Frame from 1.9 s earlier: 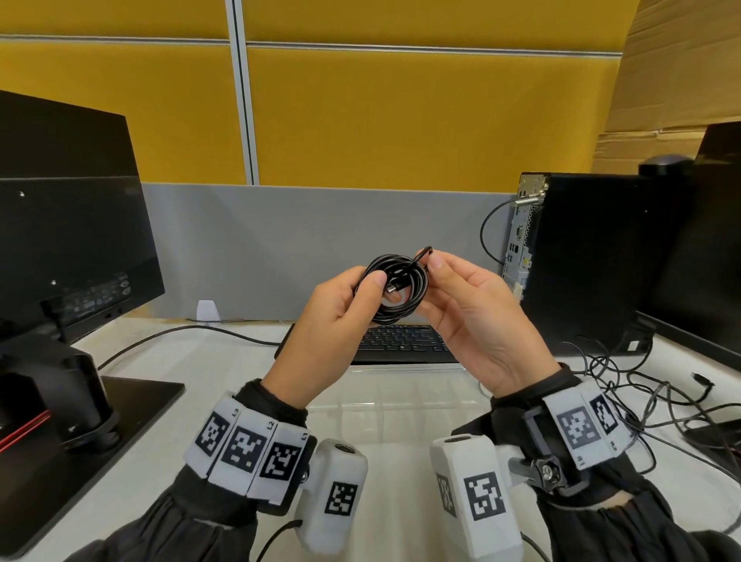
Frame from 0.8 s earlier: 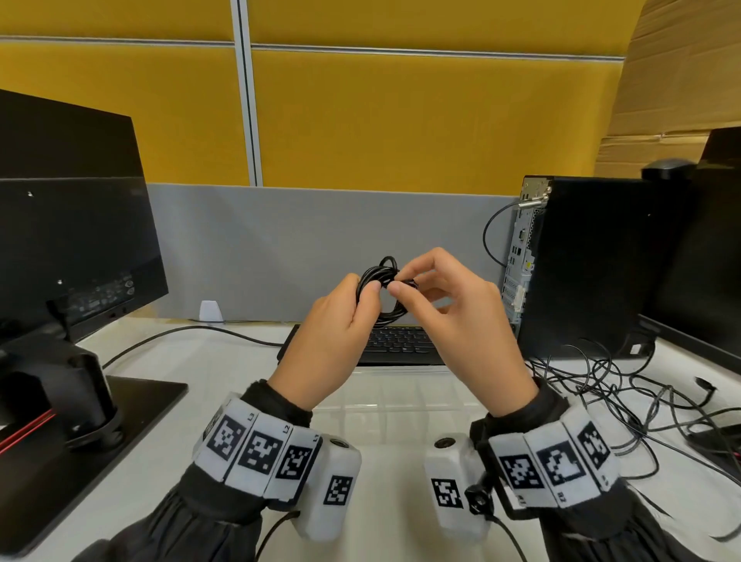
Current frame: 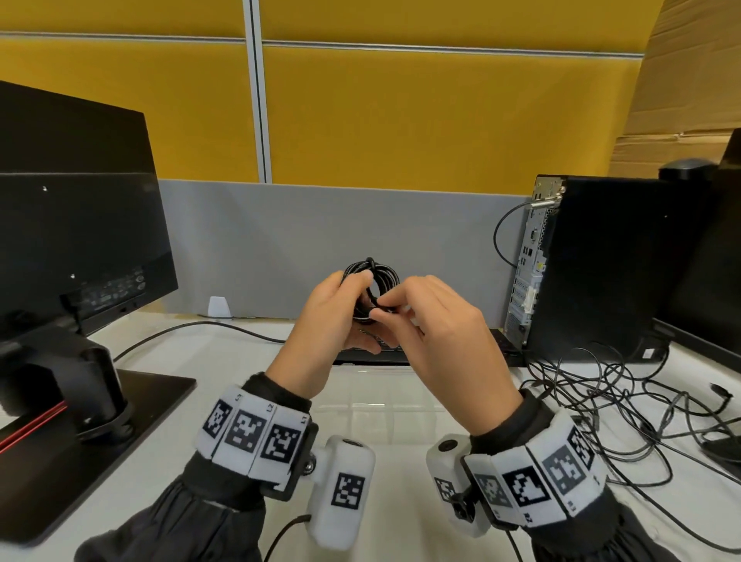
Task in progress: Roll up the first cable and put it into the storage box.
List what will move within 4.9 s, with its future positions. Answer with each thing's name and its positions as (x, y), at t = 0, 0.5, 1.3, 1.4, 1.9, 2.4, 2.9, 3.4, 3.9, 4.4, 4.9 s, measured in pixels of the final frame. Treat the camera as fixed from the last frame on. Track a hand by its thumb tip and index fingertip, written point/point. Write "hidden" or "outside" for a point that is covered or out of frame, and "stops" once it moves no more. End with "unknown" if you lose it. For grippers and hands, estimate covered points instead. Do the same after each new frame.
black USB cable: (370, 286) (367, 286) (365, 290) (360, 289) (382, 303) (394, 301) (336, 342) (323, 414) (325, 418) (328, 417) (320, 408)
left hand: (374, 274)/(373, 300) (385, 272)/(385, 277) (370, 268)/(373, 284) (366, 267)/(367, 289) (391, 276)/(373, 311) (391, 271)/(387, 305) (328, 299)/(329, 329) (321, 389)/(316, 383) (313, 394)/(312, 380) (310, 390)/(311, 378) (302, 381)/(305, 375)
right hand: (380, 304)/(387, 307) (381, 306)/(383, 309) (378, 298)/(370, 305) (381, 297)/(375, 303) (408, 273)/(409, 280) (411, 273)/(386, 272) (334, 321)/(330, 325) (328, 391)/(328, 393) (325, 405)/(340, 399) (322, 403)/(328, 392) (370, 374)/(368, 371)

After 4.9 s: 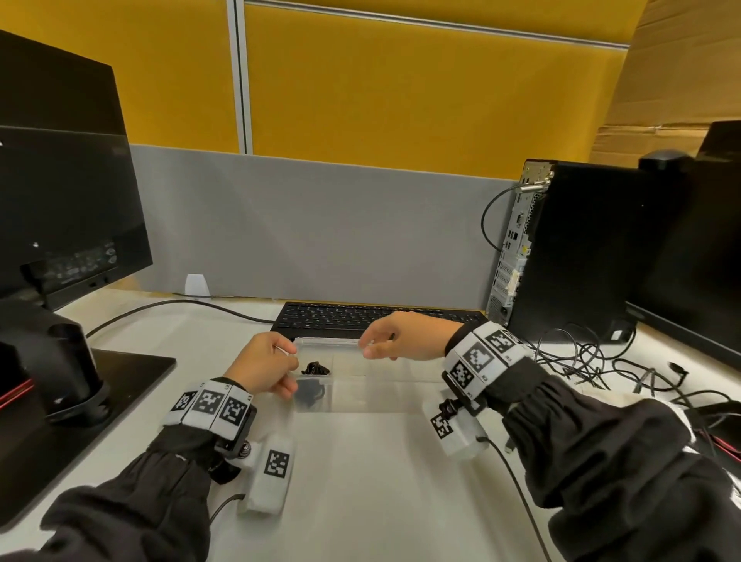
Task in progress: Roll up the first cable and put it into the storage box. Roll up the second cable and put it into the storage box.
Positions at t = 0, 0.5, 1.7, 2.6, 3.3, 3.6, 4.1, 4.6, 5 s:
black USB cable: hidden (533, 407) (378, 276) (399, 250) (402, 279) (425, 283) (426, 251) (420, 258) (403, 220)
left hand: (291, 360)/(294, 354) (301, 337)/(298, 332) (179, 198)/(164, 207) (221, 170)/(225, 188) (375, 223)/(405, 237) (407, 240)/(406, 274) (350, 206)/(352, 238) (394, 201)/(411, 238) (328, 188)/(366, 193)
right hand: (362, 352)/(359, 349) (553, 399)/(513, 381) (539, 340)/(526, 355) (547, 335)/(527, 330) (474, 286)/(464, 296) (448, 291)/(463, 321) (612, 306)/(605, 310) (438, 235)/(414, 238) (426, 237)/(404, 259)

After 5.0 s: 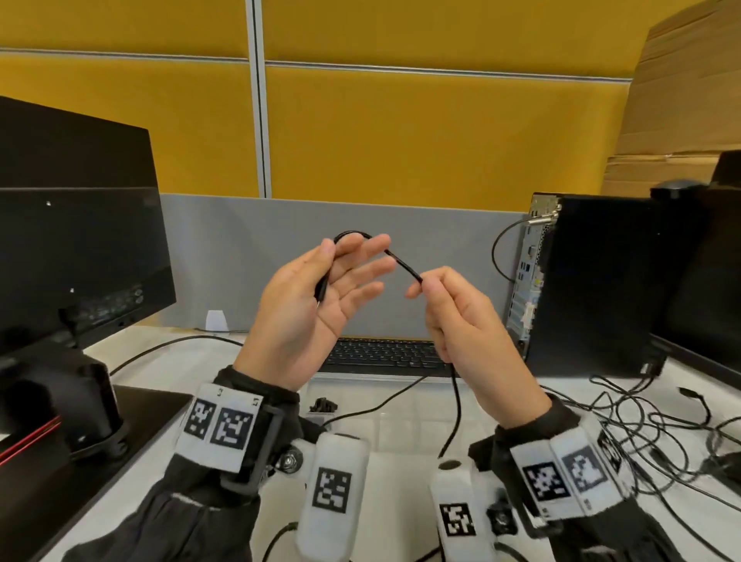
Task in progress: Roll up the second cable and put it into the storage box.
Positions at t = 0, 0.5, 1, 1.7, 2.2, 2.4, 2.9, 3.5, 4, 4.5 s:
black USB cable: (403, 264) (395, 310) (358, 321) (356, 291) (411, 318) (372, 294) (409, 345) (376, 303) (387, 292) (384, 270)
left hand: (331, 237)/(366, 242) (378, 299)/(386, 322) (355, 269)/(378, 281) (357, 268)/(385, 275) (419, 324)/(440, 340) (371, 265)/(401, 272) (422, 354)/(427, 374) (389, 304)/(412, 304) (372, 298)/(366, 325) (361, 297)/(369, 329)
right hand: (426, 280)/(406, 301) (418, 296)/(408, 309) (382, 348)/(389, 387) (369, 360)/(373, 393) (427, 306)/(410, 321) (394, 346)/(380, 353) (431, 310)/(425, 314) (397, 374)/(400, 395) (461, 295)/(468, 318) (463, 289)/(477, 246)

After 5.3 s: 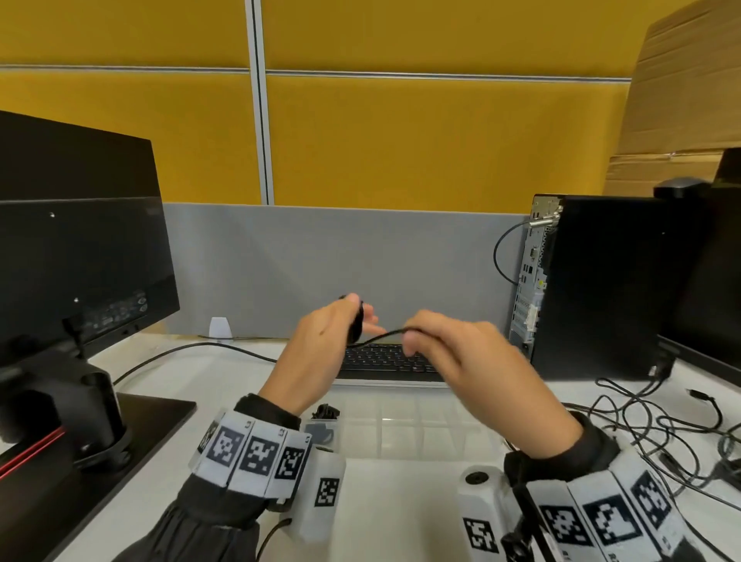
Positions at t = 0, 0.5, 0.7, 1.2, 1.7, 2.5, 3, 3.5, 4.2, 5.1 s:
black USB cable: (355, 323) (402, 323) (360, 305) (412, 327) (397, 342) (405, 351) (413, 348) (412, 345) (411, 373) (411, 322)
left hand: (358, 292)/(384, 314) (396, 306)/(436, 319) (354, 291)/(390, 297) (422, 315)/(450, 335) (434, 341)/(411, 373) (418, 323)/(424, 371) (418, 321)/(421, 355) (405, 301)/(416, 341) (441, 343)/(436, 390) (414, 312)/(411, 304)
right hand: (405, 334)/(407, 345) (407, 358)/(395, 362) (393, 379)/(388, 402) (425, 317)/(421, 331) (429, 309)/(426, 322) (418, 315)/(413, 328) (423, 313)/(418, 354) (422, 311)/(425, 348) (406, 327)/(418, 340) (416, 299)/(415, 326)

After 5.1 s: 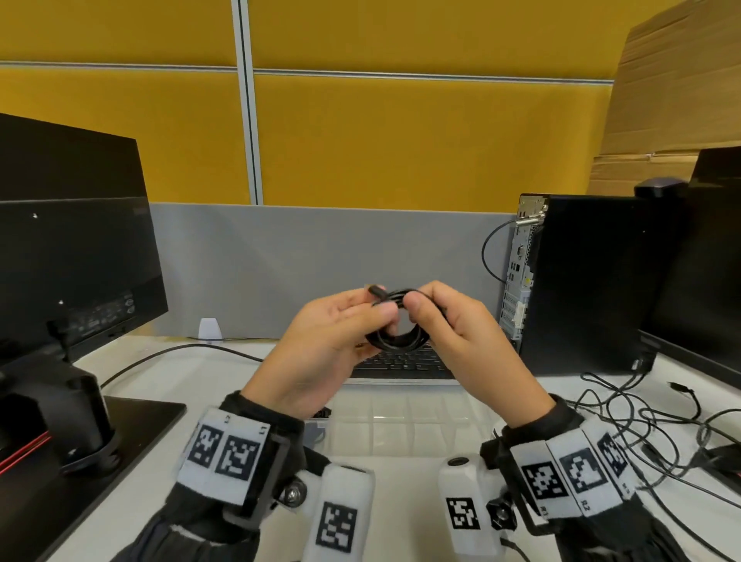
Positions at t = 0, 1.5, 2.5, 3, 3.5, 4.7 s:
black USB cable: (399, 320) (385, 328) (385, 327) (354, 308) (355, 306) (376, 311)
left hand: (403, 310)/(400, 302) (365, 291)/(401, 297) (365, 293)/(398, 303) (325, 274)/(354, 281) (344, 271)/(365, 278) (354, 279)/(377, 288)
right hand: (404, 297)/(403, 323) (411, 301)/(390, 298) (362, 331)/(357, 316) (384, 310)/(385, 311) (366, 324)/(380, 343) (431, 293)/(422, 295)

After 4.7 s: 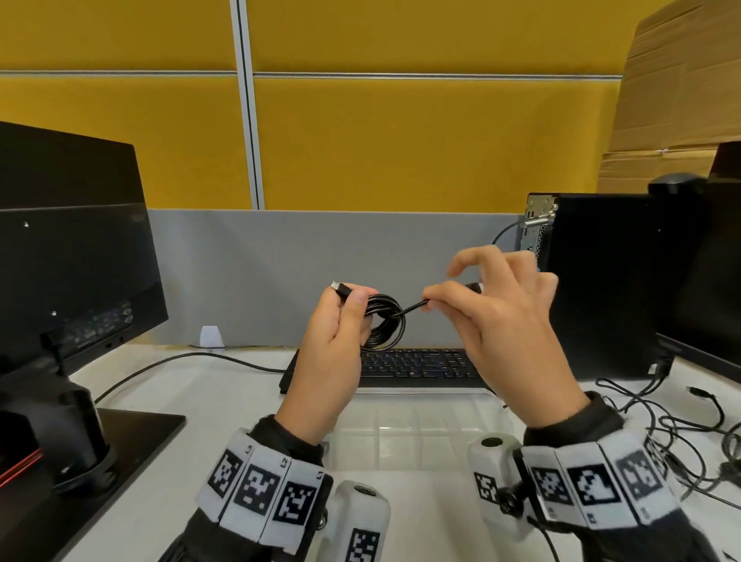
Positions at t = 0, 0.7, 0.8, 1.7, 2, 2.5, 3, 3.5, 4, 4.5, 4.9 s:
black USB cable: (381, 320) (393, 320) (396, 322) (387, 323) (386, 325) (377, 331) (361, 347) (348, 342) (358, 431) (356, 448) (358, 445)
left hand: (357, 286)/(382, 295) (369, 294)/(399, 295) (374, 295)/(401, 297) (361, 294)/(385, 296) (360, 297)/(386, 299) (397, 338)/(384, 314) (391, 375)/(391, 362) (376, 358)/(380, 351) (347, 420)/(349, 422) (365, 420)/(348, 447) (367, 420)/(351, 449)
right hand: (439, 300)/(430, 301) (423, 297)/(403, 299) (423, 298)/(404, 304) (391, 318)/(399, 304) (394, 316)/(393, 307) (388, 313)/(377, 314) (348, 336)/(347, 331) (339, 348)/(334, 334) (349, 418)/(354, 405) (362, 438)/(362, 432) (456, 337)/(456, 336)

